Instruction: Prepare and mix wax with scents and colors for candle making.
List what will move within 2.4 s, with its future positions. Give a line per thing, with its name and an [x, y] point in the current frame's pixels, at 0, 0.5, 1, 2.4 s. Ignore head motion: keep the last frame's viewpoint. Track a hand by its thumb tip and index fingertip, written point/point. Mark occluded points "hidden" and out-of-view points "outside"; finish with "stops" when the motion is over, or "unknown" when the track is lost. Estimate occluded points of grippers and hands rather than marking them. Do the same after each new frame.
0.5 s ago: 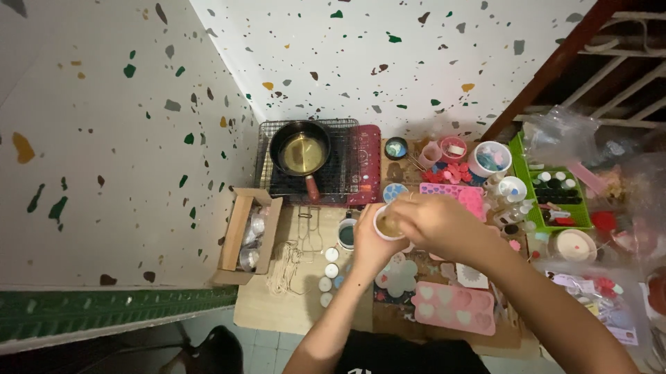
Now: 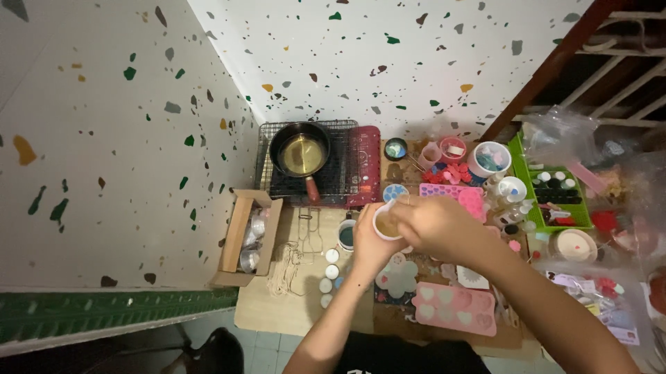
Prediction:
right hand: [397, 222]/[390, 218] [400, 226]/[402, 221] [399, 230]/[402, 225] [395, 234]/[397, 228]

